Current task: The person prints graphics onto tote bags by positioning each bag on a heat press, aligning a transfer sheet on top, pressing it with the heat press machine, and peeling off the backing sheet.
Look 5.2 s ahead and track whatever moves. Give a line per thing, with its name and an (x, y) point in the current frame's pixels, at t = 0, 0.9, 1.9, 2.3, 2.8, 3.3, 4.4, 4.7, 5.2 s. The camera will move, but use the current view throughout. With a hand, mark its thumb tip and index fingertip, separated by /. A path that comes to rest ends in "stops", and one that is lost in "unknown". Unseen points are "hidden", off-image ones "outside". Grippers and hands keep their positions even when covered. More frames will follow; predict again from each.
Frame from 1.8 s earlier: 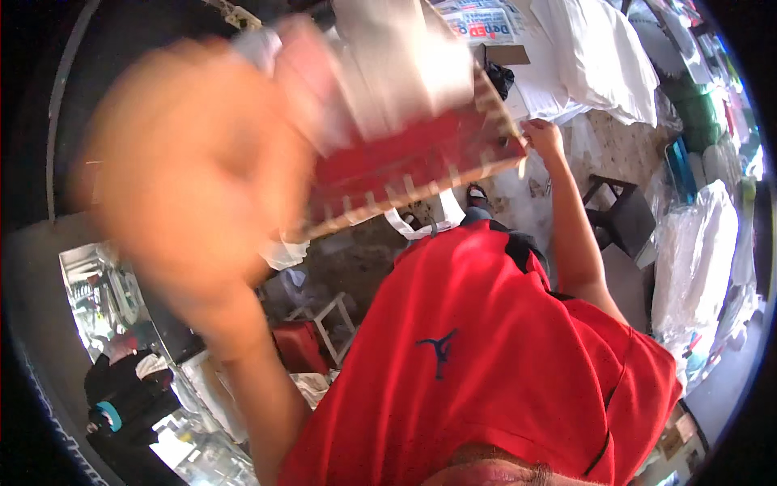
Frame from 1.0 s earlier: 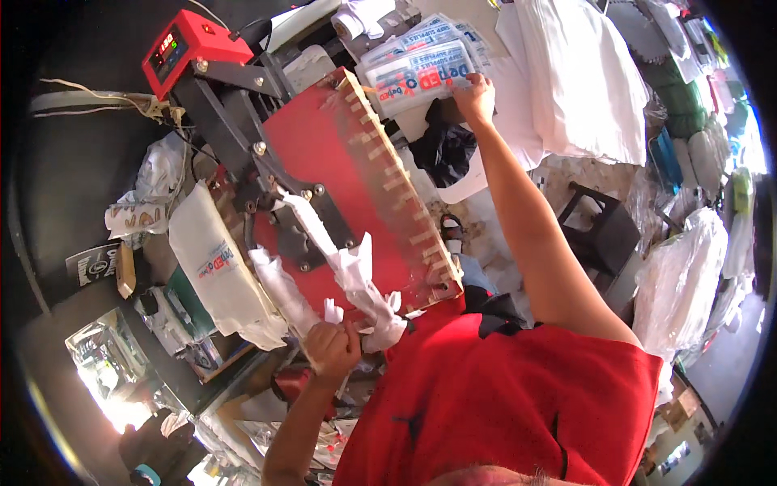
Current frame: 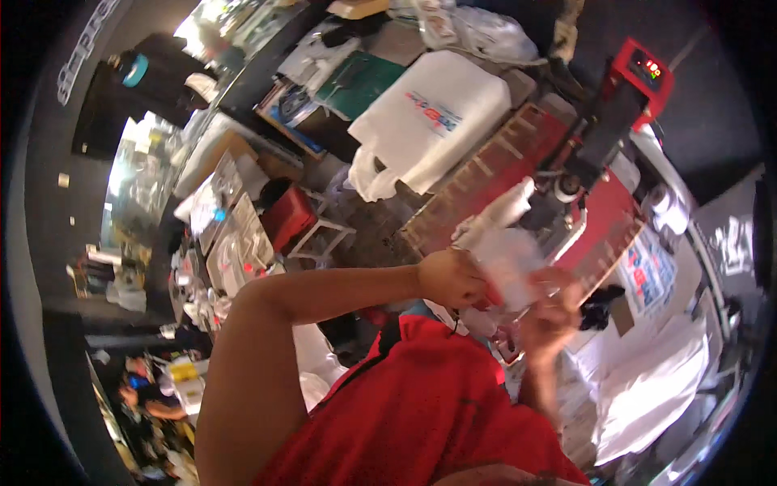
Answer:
red heat press lid with handle: (534, 213) (507, 200) (579, 180) stops
DepED logo transfer sheet: (510, 265) (479, 263) (480, 402) (449, 356) (467, 310) (466, 292) (536, 219) stops
left hand: (472, 297)/(474, 292) (501, 316)/(510, 305) (410, 330)/(426, 320) (444, 342)/(458, 336) (436, 277)/(440, 278) (426, 263)/(430, 271) (506, 194)/(504, 170) (506, 265)/(521, 230) (503, 266)/(518, 233)
right hand: (538, 297)/(533, 295) (510, 287)/(525, 272) (498, 400)/(501, 388) (459, 368)/(460, 355) (490, 360)/(490, 350) (512, 342)/(508, 337) (568, 253)/(578, 253) (564, 254)/(574, 257) (561, 259)/(576, 259)

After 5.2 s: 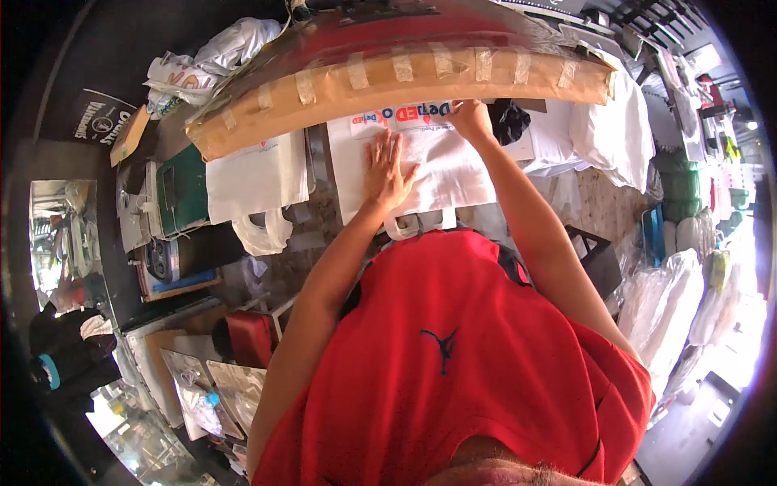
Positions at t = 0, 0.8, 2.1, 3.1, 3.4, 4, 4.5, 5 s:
right hand: (445, 116)/(454, 104) (437, 152)/(453, 122) (435, 155)/(453, 122) (435, 156)/(453, 122) (500, 255)/(482, 211) (543, 34)/outside (530, 29)/outside (526, 31)/outside

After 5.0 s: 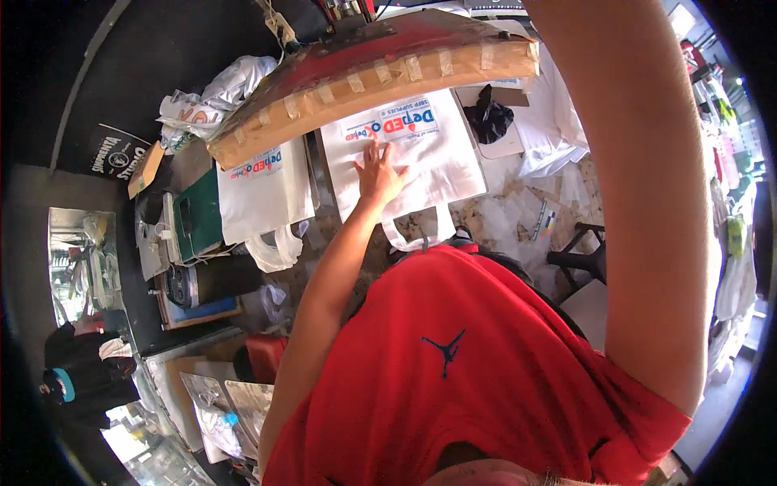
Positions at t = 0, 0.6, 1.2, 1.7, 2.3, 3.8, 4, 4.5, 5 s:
red heat press lid with handle: (367, 63) (363, 71) (386, 125) (389, 133) (405, 160) stops
right hand: (387, 12)/outside (359, 16)/outside (384, 210)/(406, 199) (381, 197)/(386, 192) (464, 304)/(467, 302) (449, 362)/(457, 368) (449, 359)/(460, 369) (405, 372)/(391, 365) (399, 352)/(388, 360)

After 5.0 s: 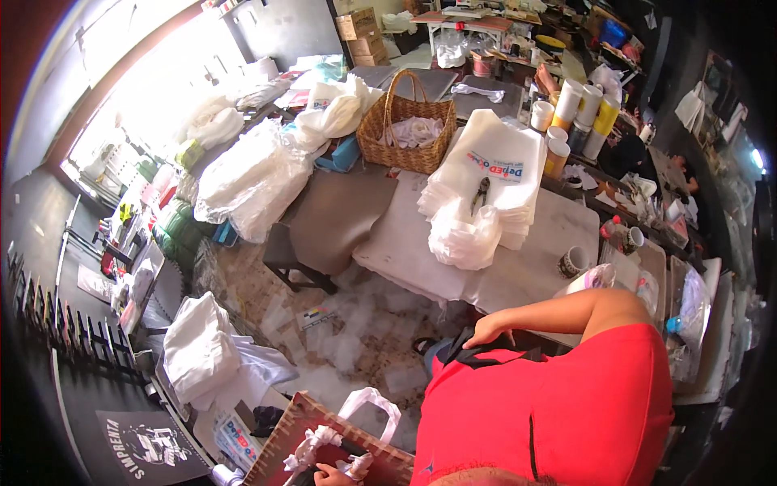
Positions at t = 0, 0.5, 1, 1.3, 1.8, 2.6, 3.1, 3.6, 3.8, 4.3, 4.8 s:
red heat press lid with handle: (330, 456) (330, 456) (330, 456) (330, 456) (330, 456) (324, 476) (299, 480) outside stops
black cloth: (266, 419) (266, 419) (266, 419) (266, 419) (266, 419) (266, 419) (266, 419) (286, 423) (294, 414) (313, 396) (335, 399)
left hand: (318, 462)/(329, 470) (318, 461)/(328, 470) (318, 463)/(327, 472) (318, 463)/(326, 471) (314, 463)/(328, 471) outside outside (426, 425)/(433, 415) (395, 410)/(400, 404) (327, 392)/(320, 395) (331, 413)/(333, 411)
right hand: (462, 349)/(484, 341) (462, 349)/(481, 343) (460, 353)/(477, 342) (459, 349)/(480, 340) (450, 351)/(464, 335) (384, 447)/(364, 452) (325, 466)/(319, 471) (299, 410)/(294, 426) (302, 401)/(295, 411) (305, 381)/(317, 393) (317, 403)/(328, 418)

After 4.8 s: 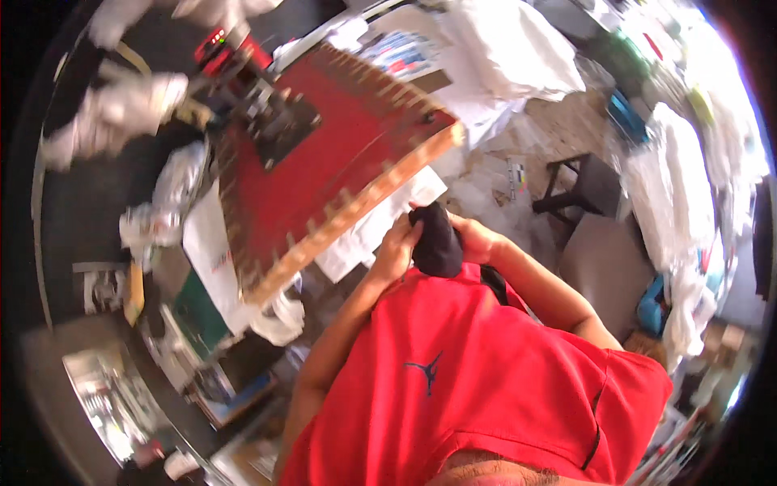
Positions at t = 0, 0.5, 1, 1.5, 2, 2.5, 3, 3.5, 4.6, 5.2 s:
black cloth: (436, 241) (385, 178) hidden hidden hidden hidden hidden hidden hidden (295, 194)
left hand: (419, 224)/(421, 224) (379, 246)/(357, 225) (391, 264)/(366, 241) (390, 269)/(359, 240) (372, 260)/(337, 241) (350, 241)/(315, 233) (352, 248)/(320, 236) (356, 250)/(331, 239) (322, 214)/(311, 204) (315, 214)/(305, 206)
right hand: (437, 212)/(413, 213) (358, 161)/(352, 146) (319, 188)/(312, 174) (339, 165)/(337, 160) (302, 201)/(298, 195) (327, 180)/(323, 173) (330, 171)/(325, 163) (345, 153)/(340, 144) (300, 175)/(292, 166) (306, 209)/(293, 194)

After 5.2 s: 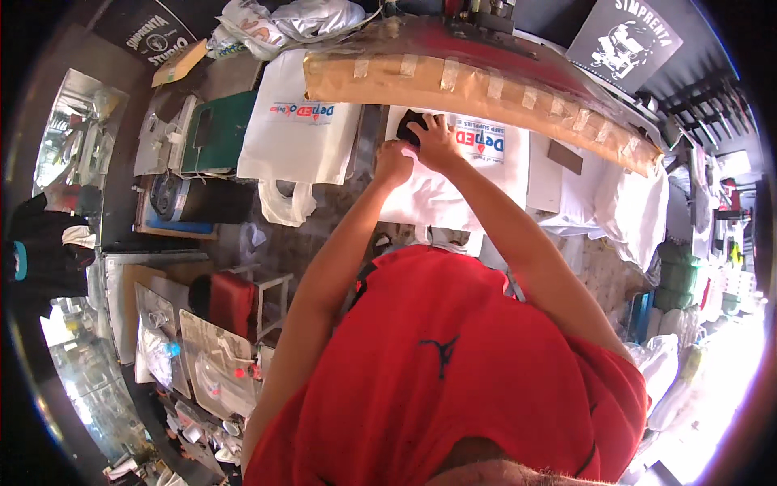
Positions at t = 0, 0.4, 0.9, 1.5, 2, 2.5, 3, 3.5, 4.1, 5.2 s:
DepED logo transfer sheet: (467, 136) (467, 136) (467, 136) (593, 204) hidden hidden hidden hidden hidden hidden
white tote bag: (452, 173) (452, 173) (452, 173) (452, 173) (452, 173) (452, 173) (452, 173) (402, 161) (286, 125) (299, 130)
black cloth: (413, 128) (471, 126) (548, 259) (541, 266) (520, 310) (543, 184) (549, 186) stops
left hand: (408, 157)/(405, 143) (411, 182)/(399, 158) (379, 212)/(370, 210) (567, 230)/(567, 222) (485, 197)/(482, 161) (454, 200)/(433, 163) (364, 205)/(356, 208) (347, 196)/(357, 199) (254, 174)/(257, 181) (344, 190)/(343, 195)
right hand: (408, 147)/(410, 126) (467, 133)/(475, 111) (546, 247)/(551, 242) (544, 261)/(542, 260) (521, 306)/(520, 310) (545, 188)/(565, 181) (502, 223)/(511, 226) (454, 220)/(459, 225) (334, 171)/(343, 172) (541, 157)/(537, 164)

